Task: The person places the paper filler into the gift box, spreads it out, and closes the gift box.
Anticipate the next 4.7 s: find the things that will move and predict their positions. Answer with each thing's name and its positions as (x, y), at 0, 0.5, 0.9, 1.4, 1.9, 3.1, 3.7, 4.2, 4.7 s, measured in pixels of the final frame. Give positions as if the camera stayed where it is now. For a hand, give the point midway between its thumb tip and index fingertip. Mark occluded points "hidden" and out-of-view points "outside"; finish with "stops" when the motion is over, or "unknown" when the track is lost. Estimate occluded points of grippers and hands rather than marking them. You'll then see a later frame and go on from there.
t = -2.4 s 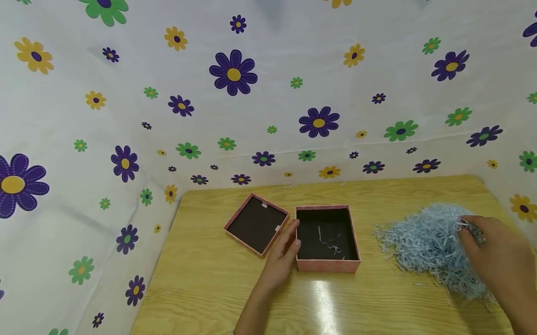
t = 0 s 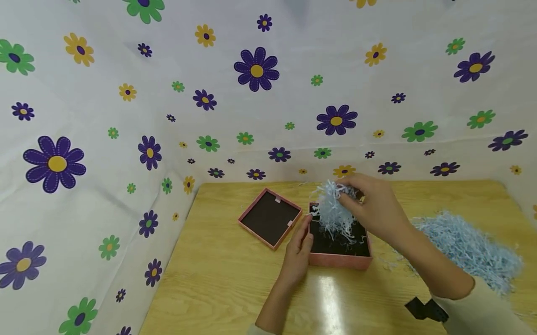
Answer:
light blue shredded paper filler: (335, 208) (327, 228) (336, 234) (336, 234) (336, 234) (459, 215) (444, 186) (395, 171) (353, 163)
right hand: (336, 189) (328, 218) (353, 211) (458, 209) (450, 217) (456, 199) (440, 174) (391, 160) (347, 150)

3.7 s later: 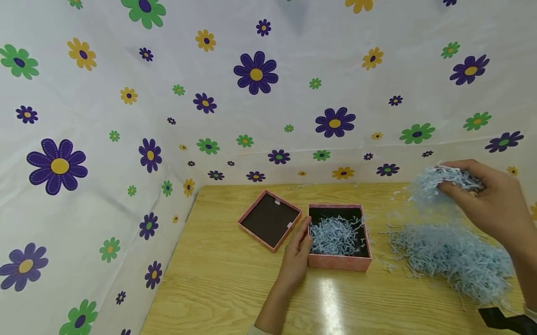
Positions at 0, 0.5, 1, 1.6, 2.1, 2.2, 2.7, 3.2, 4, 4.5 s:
light blue shredded paper filler: (441, 186) (392, 172) (350, 164) (334, 207) (329, 233) (335, 233) (335, 233) (335, 233) (417, 225) (495, 217)
right hand: (437, 175) (389, 162) (345, 151) (329, 191) (326, 215) (331, 213) (405, 209) (469, 233) unknown

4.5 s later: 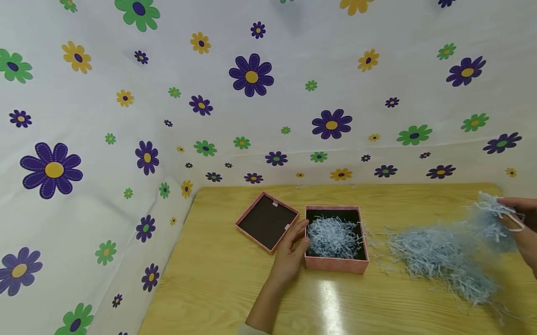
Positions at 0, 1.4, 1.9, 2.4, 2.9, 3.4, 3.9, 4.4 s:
light blue shredded paper filler: (492, 221) (403, 170) (354, 189) (327, 232) (324, 235) (334, 233) (334, 233) (429, 250)
right hand: (492, 198) (412, 150) (359, 170) (328, 216) (322, 216) (355, 210) (423, 218) (428, 229)

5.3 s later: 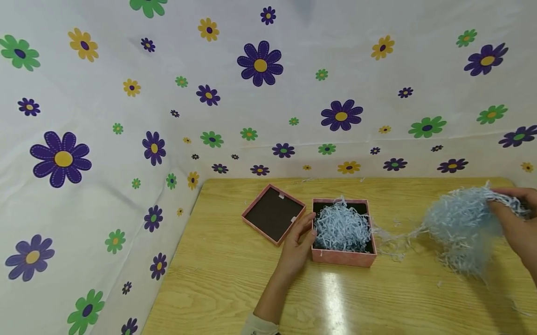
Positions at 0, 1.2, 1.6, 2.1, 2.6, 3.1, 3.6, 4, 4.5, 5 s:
light blue shredded paper filler: (464, 221) (453, 173) (398, 163) (341, 183) (335, 227) (329, 230) (341, 226) (341, 226) (423, 236) (443, 218)
right hand: (487, 191) (452, 144) (388, 145) (333, 164) (332, 213) (328, 224) (373, 208) (441, 210) (425, 220) (449, 201)

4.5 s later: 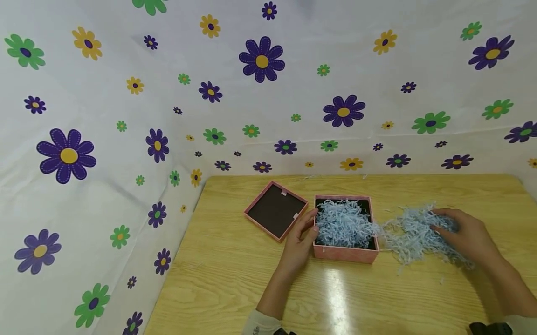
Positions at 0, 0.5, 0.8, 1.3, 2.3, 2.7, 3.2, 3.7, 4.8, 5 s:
light blue shredded paper filler: (426, 233) (446, 215) (451, 207) (430, 190) (341, 218) (335, 223) (345, 222) (345, 222) (351, 223) (345, 222)
right hand: (429, 217) (453, 198) (460, 186) (440, 169) (343, 203) (335, 211) (384, 200) (392, 233) (373, 218) (358, 215)

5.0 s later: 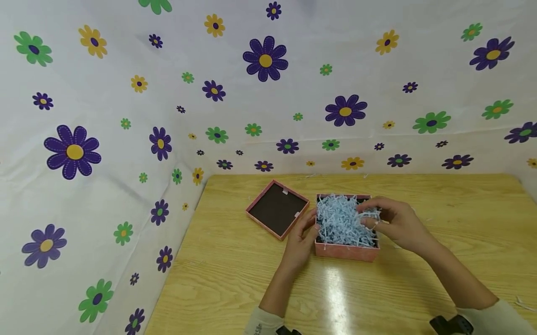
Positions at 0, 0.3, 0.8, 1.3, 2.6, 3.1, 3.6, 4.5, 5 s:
light blue shredded paper filler: (347, 221) (341, 220) (335, 222) (345, 222) (338, 223) (336, 224) (337, 222) (343, 225) (336, 223)
right hand: (359, 214) (340, 216) (336, 229) (353, 215) (335, 214) (331, 225) (323, 227) (340, 210) (326, 225)

